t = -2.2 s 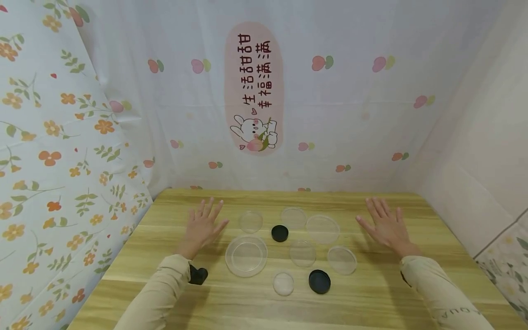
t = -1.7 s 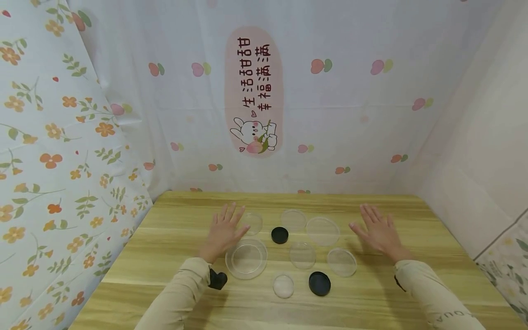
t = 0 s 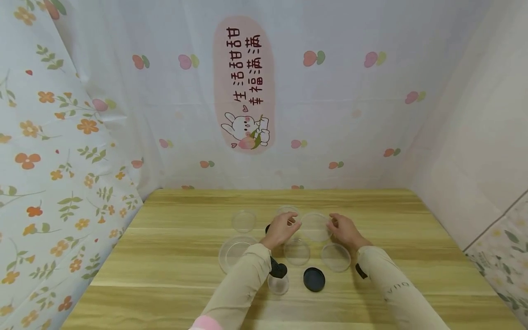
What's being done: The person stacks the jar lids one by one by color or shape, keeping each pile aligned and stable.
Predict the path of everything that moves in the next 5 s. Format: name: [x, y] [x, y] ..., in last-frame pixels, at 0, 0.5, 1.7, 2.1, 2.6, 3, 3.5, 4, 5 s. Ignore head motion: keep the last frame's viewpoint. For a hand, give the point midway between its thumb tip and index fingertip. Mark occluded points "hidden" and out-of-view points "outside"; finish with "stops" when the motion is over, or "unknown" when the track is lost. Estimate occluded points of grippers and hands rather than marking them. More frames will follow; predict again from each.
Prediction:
large clear plastic lid: [314, 226] [315, 227] [315, 226] [316, 225] [314, 220] [311, 216] [302, 219] [288, 226] [257, 240]
left hand: [303, 220] [304, 224] [307, 225] [306, 224] [302, 217] [299, 213] [290, 214] [276, 220] [246, 234]
right hand: [332, 220] [334, 221] [333, 222] [334, 221] [333, 215] [329, 212] [321, 217] [305, 218] [270, 228]

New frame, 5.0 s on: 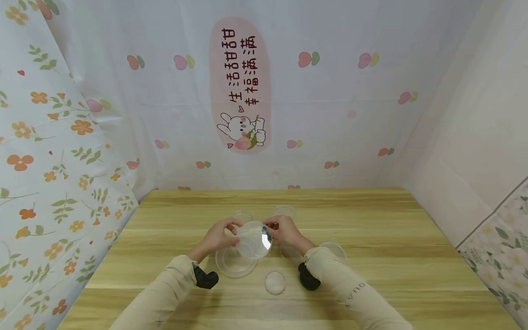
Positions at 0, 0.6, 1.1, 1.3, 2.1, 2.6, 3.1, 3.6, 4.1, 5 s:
large clear plastic lid: [253, 240] [241, 247] [238, 250] stops
left hand: [243, 235] [232, 234] [229, 238] [229, 240] [230, 241] [230, 241] [230, 241] [231, 239] [238, 233] [268, 218]
right hand: [267, 228] [255, 232] [250, 237] [251, 239] [252, 239] [251, 240] [251, 239] [250, 238] [261, 229] [293, 214]

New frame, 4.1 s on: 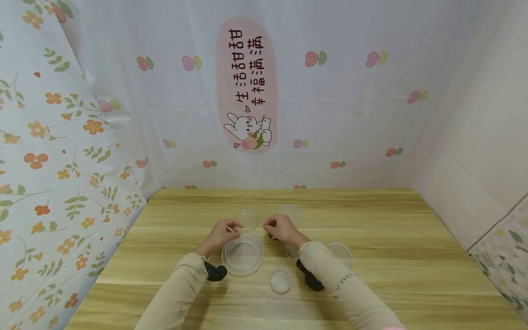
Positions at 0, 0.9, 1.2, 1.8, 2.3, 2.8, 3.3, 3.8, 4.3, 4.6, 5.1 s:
left hand: [243, 232] [274, 218] [280, 215] [283, 215] [283, 216] [286, 218] [289, 218] [290, 219] [289, 216] [286, 212] [281, 210]
right hand: [267, 228] [299, 214] [302, 213] [303, 216] [304, 219] [309, 219] [311, 222] [310, 221] [309, 217] [307, 215] [303, 210]

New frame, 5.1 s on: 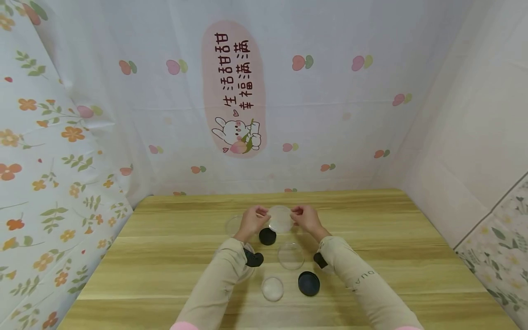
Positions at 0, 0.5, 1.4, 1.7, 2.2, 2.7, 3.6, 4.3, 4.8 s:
medium clear plastic lid: [280, 219] [275, 224] [253, 242] [244, 249] [236, 253] [234, 256] stops
left hand: [272, 215] [266, 218] [244, 235] [236, 240] [230, 242] [228, 245] [228, 249] [228, 249] [229, 243]
right hand: [294, 214] [289, 219] [267, 234] [257, 238] [248, 240] [245, 243] stops

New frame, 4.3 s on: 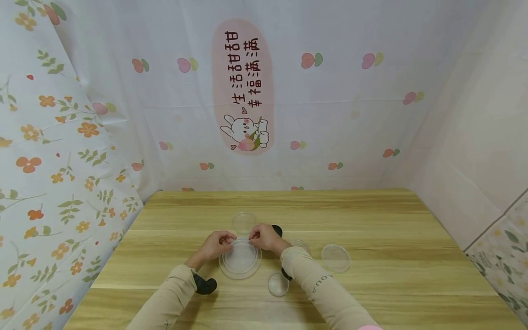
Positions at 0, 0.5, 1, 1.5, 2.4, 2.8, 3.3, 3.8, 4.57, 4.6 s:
left hand: [235, 244] [236, 239] [235, 227] [236, 222] [237, 226] [237, 226] [237, 220] [241, 215] [238, 220] [238, 221]
right hand: [253, 243] [253, 241] [260, 224] [259, 217] [258, 221] [257, 224] [258, 216] [262, 214] [261, 218] [261, 218]

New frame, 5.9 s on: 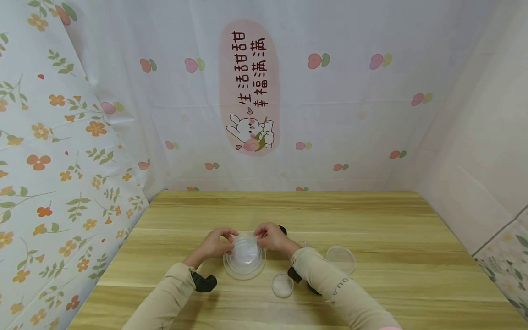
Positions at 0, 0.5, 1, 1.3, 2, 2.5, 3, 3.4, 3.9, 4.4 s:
left hand: [238, 242] [237, 247] [237, 247] [237, 248] [237, 250] [236, 247] [240, 239] [259, 236] [292, 244] [320, 249]
right hand: [260, 240] [258, 244] [257, 246] [257, 246] [257, 246] [259, 246] [275, 240] [292, 238] [317, 239] [342, 239]

